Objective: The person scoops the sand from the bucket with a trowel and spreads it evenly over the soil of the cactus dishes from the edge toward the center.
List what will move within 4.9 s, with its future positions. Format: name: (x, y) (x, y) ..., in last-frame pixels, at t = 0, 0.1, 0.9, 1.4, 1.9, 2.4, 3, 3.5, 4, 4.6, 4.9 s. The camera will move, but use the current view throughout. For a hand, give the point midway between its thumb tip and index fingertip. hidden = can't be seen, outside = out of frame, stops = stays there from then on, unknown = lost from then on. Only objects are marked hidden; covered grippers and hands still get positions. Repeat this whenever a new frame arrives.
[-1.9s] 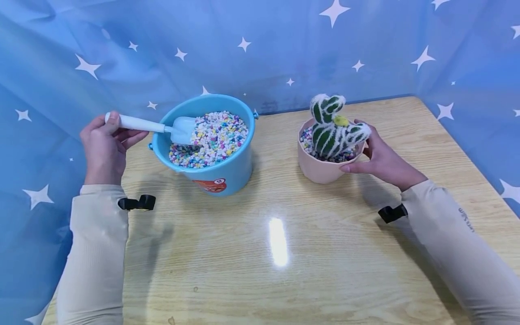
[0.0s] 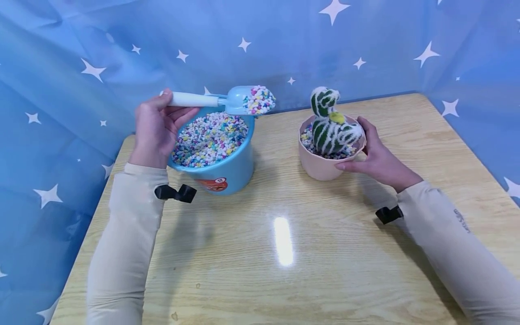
light blue trowel with white handle: (220, 101) (225, 100) (252, 103) (262, 108) (266, 110) (269, 112) (275, 113) (280, 112) (285, 111) (268, 105) (224, 95)
left hand: (179, 89) (185, 88) (216, 86) (230, 87) (236, 87) (240, 86) (250, 83) (258, 77) (269, 72) (240, 64) (181, 61)

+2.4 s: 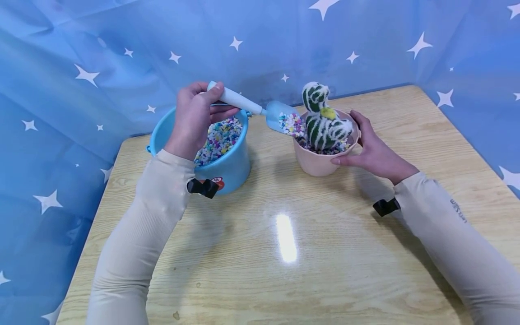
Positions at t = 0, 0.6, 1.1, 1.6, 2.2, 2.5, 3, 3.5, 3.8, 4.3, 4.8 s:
light blue trowel with white handle: (260, 110) (266, 111) (270, 109) (274, 109) (257, 103) (214, 95) (162, 107) (150, 114) (156, 117) (153, 125) (157, 129)
left hand: (230, 85) (239, 82) (246, 76) (256, 71) (227, 63) (169, 62) (121, 70) (134, 72) (138, 84) (121, 95) (121, 107)

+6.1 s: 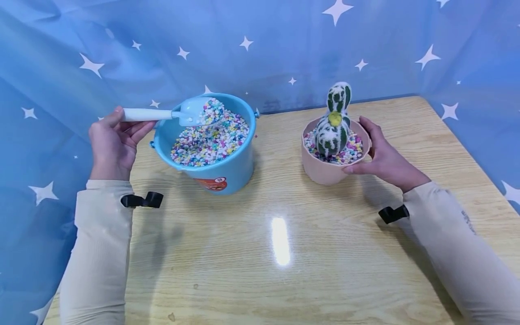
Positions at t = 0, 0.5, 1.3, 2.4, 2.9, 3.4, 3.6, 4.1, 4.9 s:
light blue trowel with white handle: (173, 115) (197, 105) (246, 109) (265, 113) (269, 113) (271, 113) (272, 112) stops
left hand: (127, 109) (150, 96) (207, 90) (234, 88) (240, 85) (244, 83) (245, 82) (250, 79) (254, 73)

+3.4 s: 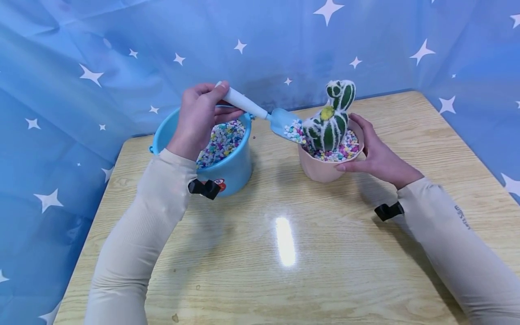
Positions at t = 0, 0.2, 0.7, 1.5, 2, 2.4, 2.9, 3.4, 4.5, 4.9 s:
light blue trowel with white handle: (264, 114) (264, 113) (266, 113) (265, 110) (224, 102) (147, 106) (152, 121) (152, 131) (157, 132) (177, 117)
left hand: (236, 86) (237, 84) (241, 82) (244, 75) (182, 70) (110, 70) (139, 77) (123, 96) (111, 123) (128, 108)

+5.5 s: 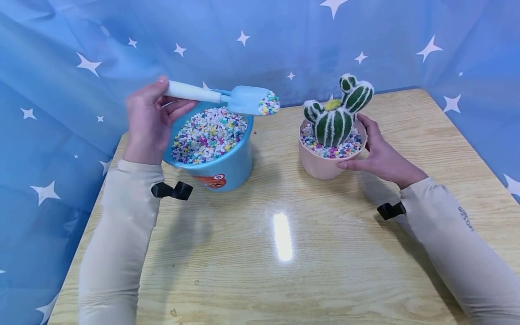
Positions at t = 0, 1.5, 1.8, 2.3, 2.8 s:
light blue trowel with white handle: (223, 97) (270, 104) (272, 108) (239, 97) (137, 94)
left hand: (176, 77) (241, 73) (253, 77) (200, 61) (81, 50)

